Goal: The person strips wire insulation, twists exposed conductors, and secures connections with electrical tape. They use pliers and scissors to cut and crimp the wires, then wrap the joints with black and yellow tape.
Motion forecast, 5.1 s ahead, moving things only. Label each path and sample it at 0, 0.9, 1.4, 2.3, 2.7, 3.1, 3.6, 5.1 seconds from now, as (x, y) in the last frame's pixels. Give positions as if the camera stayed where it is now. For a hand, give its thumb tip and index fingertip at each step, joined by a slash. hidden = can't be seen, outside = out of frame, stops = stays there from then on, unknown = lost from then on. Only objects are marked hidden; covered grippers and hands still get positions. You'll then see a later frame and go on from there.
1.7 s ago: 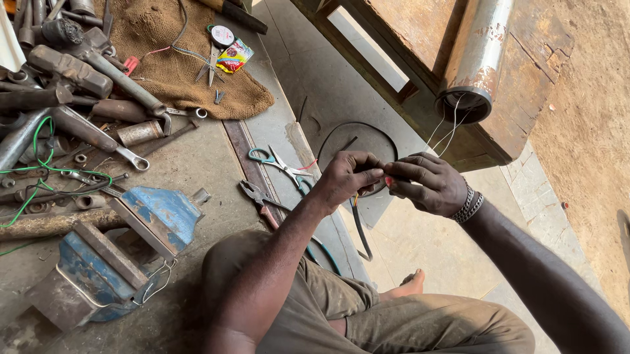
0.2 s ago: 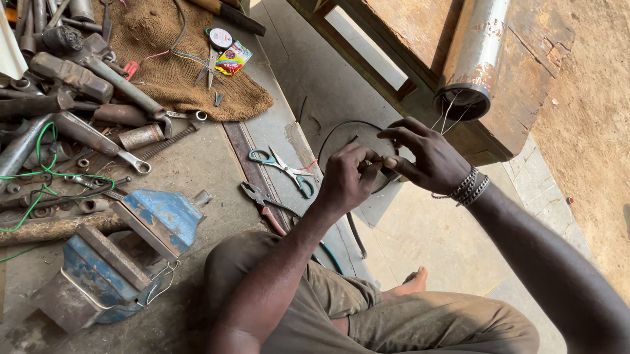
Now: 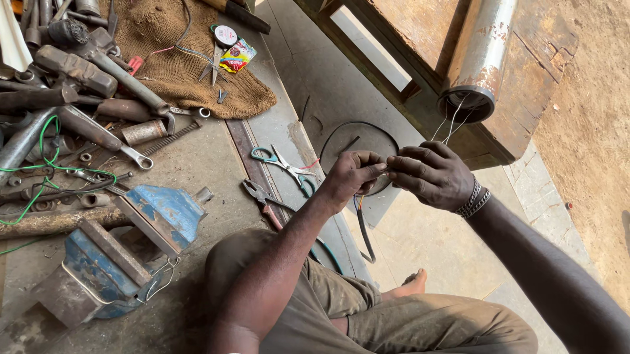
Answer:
black tape roll with red core: (401, 174) (420, 197) (424, 218) (429, 278) (518, 148) (528, 116) (528, 116) hidden
black cable spliced to white wires: (358, 203) (364, 211) (380, 223) (390, 208) (396, 212) (393, 208) stops
left hand: (383, 164)/(385, 170) (393, 181)/(389, 180) (404, 205)/(404, 202) (404, 176)/(402, 176) (411, 188)/(412, 189) (409, 188)/(410, 187) (413, 197)/(409, 192) (409, 188)/(404, 186)
right hand: (395, 184)/(390, 167) (423, 192)/(412, 174) (407, 227)/(407, 205) (420, 297)/(405, 284) (502, 136)/(533, 129) (502, 113)/(548, 101) (428, 186)/(420, 185) (418, 186)/(418, 181)

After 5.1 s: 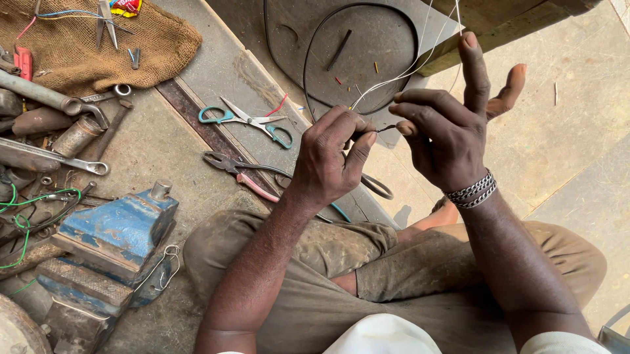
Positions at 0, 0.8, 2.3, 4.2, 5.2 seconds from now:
black cable spliced to white wires: (360, 162) (358, 165) (361, 166) (415, 322) (380, 130)
right hand: (395, 121)/(397, 109) (388, 133)/(399, 113) (385, 144)/(399, 129) outside/(449, 334) (417, 169)/(419, 157)

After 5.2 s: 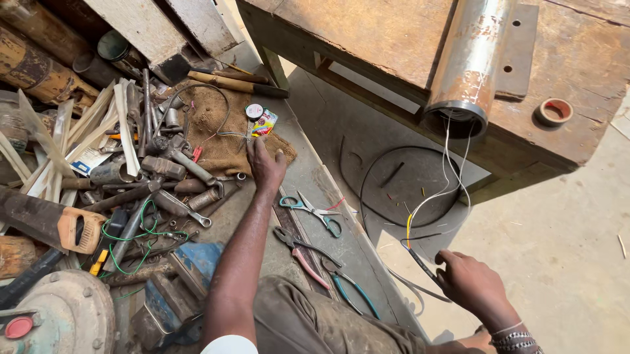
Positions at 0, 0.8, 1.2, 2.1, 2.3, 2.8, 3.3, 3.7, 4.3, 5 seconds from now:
black cable spliced to white wires: (409, 234) (414, 230) (415, 250) (418, 253) (417, 250) (400, 277) (405, 282) (398, 276) (393, 272) (391, 263)
colourful tape packet: (264, 124) (264, 124) (264, 124) (264, 124) (264, 124) (264, 124) (264, 124) (264, 124) (264, 124) (277, 128)
left hand: (282, 148)/(268, 132) (345, 254)/(338, 238) outside/(397, 350) (391, 305)/(389, 278) (401, 262)/(401, 226) (398, 248)/(406, 249) (410, 244)/(422, 244) (405, 251)/(414, 241) (327, 170)/(317, 150) (277, 136)/(268, 111)
right hand: (440, 275)/(443, 264) (459, 295)/(467, 254) (450, 325)/(458, 284) (452, 306)/(463, 274) (439, 293)/(449, 264) (399, 293)/(402, 278) (391, 304)/(395, 295) (389, 298)/(399, 292) (392, 288)/(393, 290) (388, 279)/(389, 282)

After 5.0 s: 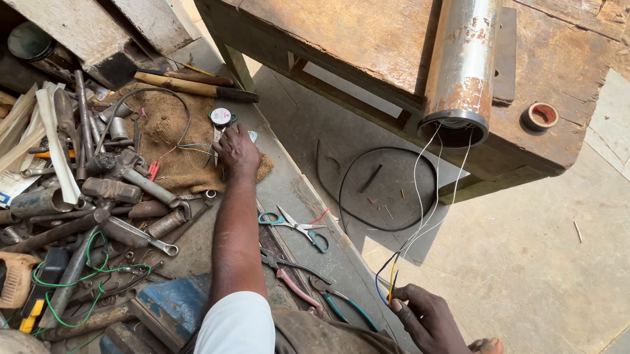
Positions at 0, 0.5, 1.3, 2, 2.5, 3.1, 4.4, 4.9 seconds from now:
black cable spliced to white wires: (393, 282) (398, 287) (395, 287) (391, 282) (388, 281) (390, 288) (433, 270) (433, 312)
colourful tape packet: (250, 138) (275, 167) (229, 120) (248, 128) (267, 144) (299, 226) hidden (366, 273)
green-handled scissors: (216, 143) (216, 143) (214, 148) (213, 152) (258, 125) (310, 228) hidden (287, 230)
tape roll with white label: (220, 117) (220, 117) hidden hidden hidden (301, 253) hidden (302, 253)
left hand: (251, 147)/(239, 118) (275, 159)/(284, 154) (231, 123)/(221, 106) (270, 127)/(243, 119) (270, 150)/(264, 124) (309, 257)/(297, 230) (419, 250)/(415, 255) (379, 230)/(383, 244)
right hand: (392, 300)/(391, 302) (399, 305)/(397, 300) (394, 303)/(398, 301) (391, 303)/(390, 299) (386, 309)/(389, 302) (388, 319)/(392, 307) (423, 290)/(421, 278) outside/(422, 348)

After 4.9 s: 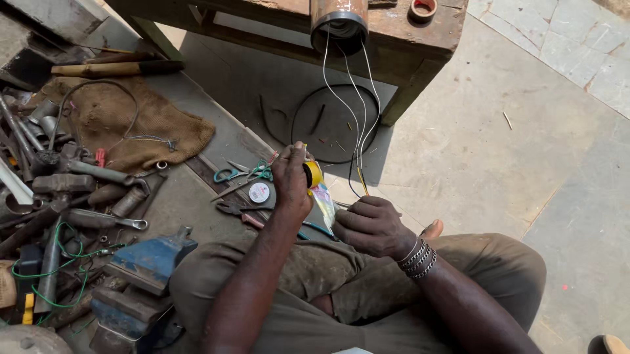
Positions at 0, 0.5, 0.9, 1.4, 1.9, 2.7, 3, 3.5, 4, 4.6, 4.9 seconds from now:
colourful tape packet: (323, 200) (348, 187) (324, 169) (335, 166) stops
yellow tape roll: (312, 174) (338, 185) (392, 160) (365, 183) (233, 129) (240, 138) (251, 136) (247, 126) (199, 135) (178, 127) (189, 144)
green-handled scissors: (248, 176) (248, 176) (248, 176) (248, 176) (248, 176) (248, 176) (248, 176) (248, 176) (248, 176) (248, 175) (290, 164)
left hand: (303, 145)/(310, 157) (332, 157)/(330, 165) (302, 140)/(291, 133) (366, 204)/(356, 185) (243, 131)/(246, 139) (234, 151)/(240, 141) (244, 151)/(251, 142) (248, 144)/(242, 132) (193, 123)/(200, 130) (154, 124)/(174, 102) (170, 132)/(194, 103)
right hand: (343, 229)/(341, 220) (351, 185)/(355, 178) (388, 161)/(388, 149) (366, 178)/(366, 175) (260, 187)/(259, 176) (250, 145)/(254, 136) (261, 145)/(268, 138) (264, 154)/(268, 146) (268, 147)/(267, 135) (246, 170)/(252, 171) (282, 196)/(282, 188)

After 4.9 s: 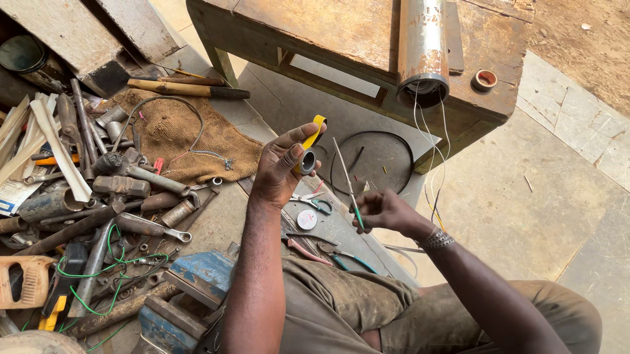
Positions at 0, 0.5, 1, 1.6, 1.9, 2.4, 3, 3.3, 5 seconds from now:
yellow tape roll: (306, 161) (474, 166) (474, 149) (503, 146) (517, 147) (478, 158) (430, 165) hidden outside
green-handled scissors: (352, 195) (397, 214) (401, 207) (396, 212) (395, 214) (394, 216) (384, 221) (332, 221) outside
left hand: (301, 148)/(314, 127) (376, 173)/(390, 161) (378, 170)/(378, 174) (377, 169)/(361, 148) (376, 171)/(362, 143) (382, 183)/(386, 157) (356, 189)/(362, 167) (305, 207)/(294, 189) (319, 169)/(314, 158)
right hand: (356, 222)/(353, 216) (429, 259)/(399, 245) (419, 243)/(403, 233) (410, 249)/(397, 238) (414, 252)/(398, 240) (414, 254)/(399, 242) (401, 256)/(393, 244) (344, 232)/(346, 227) unknown

